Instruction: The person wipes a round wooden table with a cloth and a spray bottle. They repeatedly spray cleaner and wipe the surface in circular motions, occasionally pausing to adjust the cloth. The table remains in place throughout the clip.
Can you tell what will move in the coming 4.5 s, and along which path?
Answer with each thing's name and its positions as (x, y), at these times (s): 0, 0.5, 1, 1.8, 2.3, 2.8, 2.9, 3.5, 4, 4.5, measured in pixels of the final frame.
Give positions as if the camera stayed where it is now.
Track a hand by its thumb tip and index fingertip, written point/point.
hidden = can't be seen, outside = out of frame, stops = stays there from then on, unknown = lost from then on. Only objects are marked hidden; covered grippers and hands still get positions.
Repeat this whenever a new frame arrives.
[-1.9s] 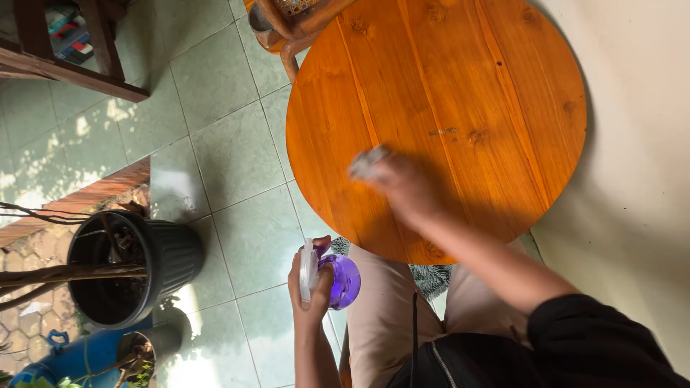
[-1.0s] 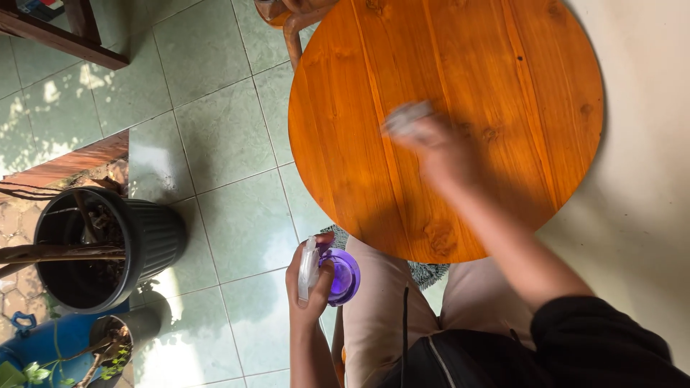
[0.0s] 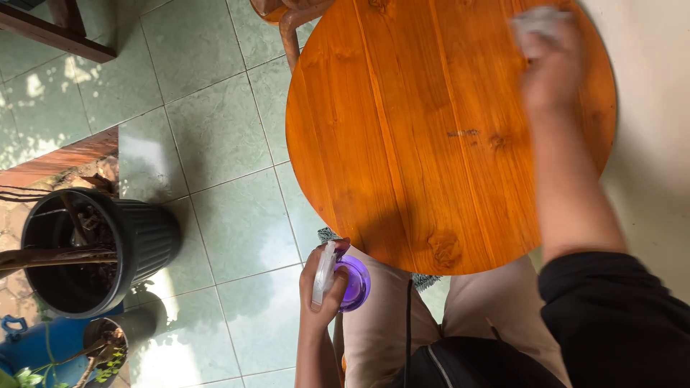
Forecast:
purple spray bottle: (344, 280) (348, 261) (341, 250) (384, 338) (389, 385) outside outside (313, 343) (271, 297) (297, 268)
gray cleaning cloth: (539, 27) (300, 131) (379, 137) (563, 150) (385, 275) (547, 181) (525, 190) (339, 233) (308, 91) outside
left hand: (341, 272)/(344, 246) (343, 254)/(348, 229) (338, 242)/(341, 218) (380, 328)/(386, 296) (387, 371)/(398, 341) (385, 387)/(393, 356) (377, 383)/(382, 351) (310, 335)/(310, 308) (266, 288)/(267, 261) (294, 259)/(295, 234)
right hand: (528, 40)/(543, 26) (316, 144)/(300, 137) outside/(590, 8) (553, 168)/(543, 168) (394, 299)/(384, 295) (550, 200)/(543, 179) (538, 223)/(514, 209) (337, 262)/(339, 259) (285, 101)/(289, 90) outside

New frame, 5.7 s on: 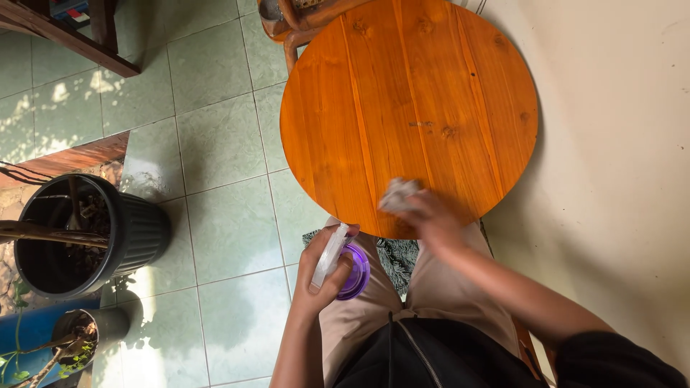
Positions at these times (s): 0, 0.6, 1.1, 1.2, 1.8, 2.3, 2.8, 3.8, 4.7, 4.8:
purple spray bottle: (344, 266) (356, 274) (339, 270) (345, 264) (369, 180) (363, 184) stops
gray cleaning cloth: (399, 196) (365, 212) (505, 129) (458, 144) (445, 193) (449, 190) (420, 240) (427, 200) (482, 135) (487, 166)
left hand: (347, 260)/(356, 232) (359, 266)/(368, 241) (341, 261)/(350, 234) (346, 253)/(353, 229) (375, 165)/(370, 146) (366, 208)/(337, 188) (405, 239)/(406, 237) (407, 231)/(406, 206) (401, 185)/(398, 184) (403, 207)/(402, 202)
right hand: (409, 208)/(409, 201) (366, 240)/(363, 229) (492, 145)/(499, 134) (442, 158)/(452, 151) (452, 197)/(450, 170) (470, 183)/(461, 170) (437, 232)/(422, 219) (429, 221)/(424, 210) (601, 116)/(604, 106) (591, 140)/(591, 131)

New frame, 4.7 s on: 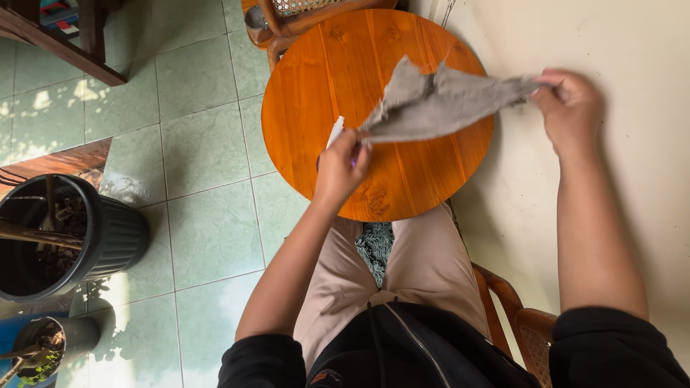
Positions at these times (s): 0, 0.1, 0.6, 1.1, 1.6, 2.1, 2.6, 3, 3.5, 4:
gray cleaning cloth: (437, 105) (443, 134) (429, 144) (404, 184) (386, 199) (361, 158) (302, 88) outside (38, 13) outside
left hand: (367, 146)/(364, 146) (369, 169)/(368, 165) (392, 169)/(387, 165) (412, 176)/(418, 170) (371, 180)/(364, 175) (364, 191)/(330, 140) (308, 111)/(297, 85) outside outside outside
right hand: (536, 90)/(537, 81) (530, 113)/(530, 104) (472, 124)/(472, 120) (420, 182)/(405, 150) (416, 161)/(411, 145) (359, 162)/(362, 126) (319, 66)/(307, 5) (202, 35)/(191, 13) (37, 30)/(52, 45) outside

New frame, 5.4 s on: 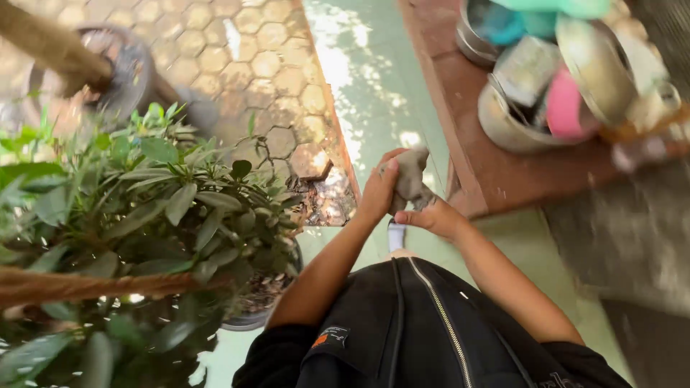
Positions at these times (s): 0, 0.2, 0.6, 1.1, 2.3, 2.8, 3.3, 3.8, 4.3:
gray cleaning cloth: (410, 179) (381, 136) (362, 95) (328, 80) (273, 91) (271, 88) (265, 73) (271, 97) (270, 86)
left hand: (397, 160)/(406, 150) (377, 114)/(377, 100) (345, 71)/(340, 73) (313, 60)/(319, 50) (264, 77)/(269, 87) (257, 65)/(262, 79) (276, 62)/(266, 55) (273, 89)/(267, 91) (273, 83)/(263, 87)
right hand: (398, 224)/(398, 188) (409, 153)/(390, 107) (355, 121)/(361, 124) (339, 73)/(322, 99) (273, 102)/(279, 96) (275, 110)/(273, 101) (275, 103)/(280, 96) (281, 110)/(284, 106) (276, 95)/(279, 93)

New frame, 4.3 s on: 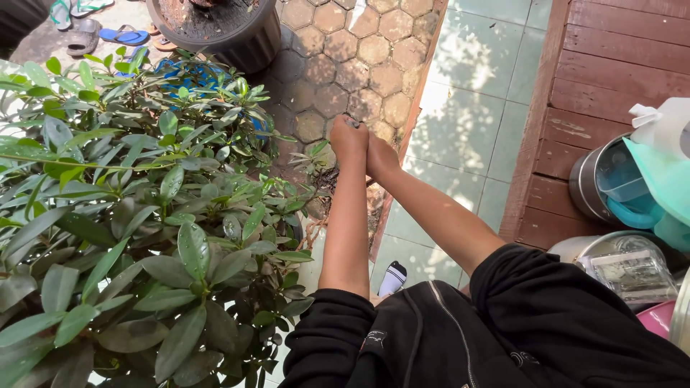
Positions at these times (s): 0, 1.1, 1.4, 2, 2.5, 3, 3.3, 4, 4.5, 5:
gray cleaning cloth: (357, 131) (390, 151) (379, 182) (375, 262) outside outside outside outside outside outside
left hand: (362, 125)/(351, 122) (325, 137)/(360, 135) (352, 144)/(362, 135) (371, 250)/(362, 241) outside outside outside outside outside outside
right hand: (356, 153)/(360, 149) (398, 125)/(390, 122) (395, 170)/(381, 173) (363, 250)/(369, 243) outside outside outside outside outside outside

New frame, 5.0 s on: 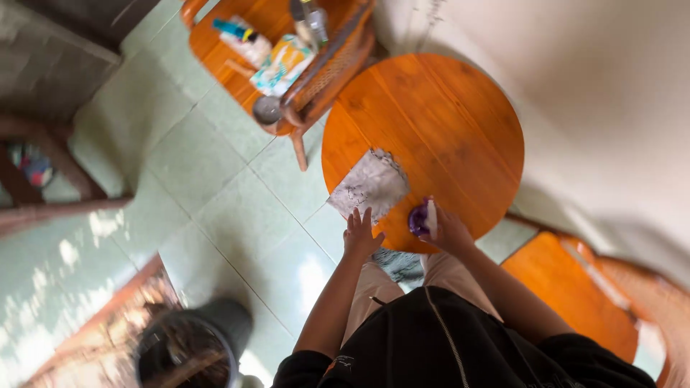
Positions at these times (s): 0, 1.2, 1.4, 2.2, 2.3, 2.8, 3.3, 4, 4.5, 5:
purple spray bottle: (424, 221) (467, 210) (481, 225) (489, 216) (486, 220) (486, 220) (498, 210) (515, 173) (411, 243) (411, 247)
left hand: (384, 234)/(369, 208) (398, 218)/(383, 203) (399, 219)/(382, 204) (434, 235)/(407, 219) (434, 235)/(407, 219) (433, 232)/(407, 215) (433, 232)/(408, 215) (437, 219)/(420, 205) (427, 239)/(396, 229) (423, 243)/(398, 235)
right hand: (419, 239)/(435, 195) (445, 191)/(445, 195) (463, 209)/(457, 201) (468, 209)/(465, 200) (466, 214)/(462, 205) (470, 213)/(466, 209) (483, 199)/(482, 193) (511, 163)/(517, 147) (427, 240)/(409, 224) (364, 209)/(353, 201)

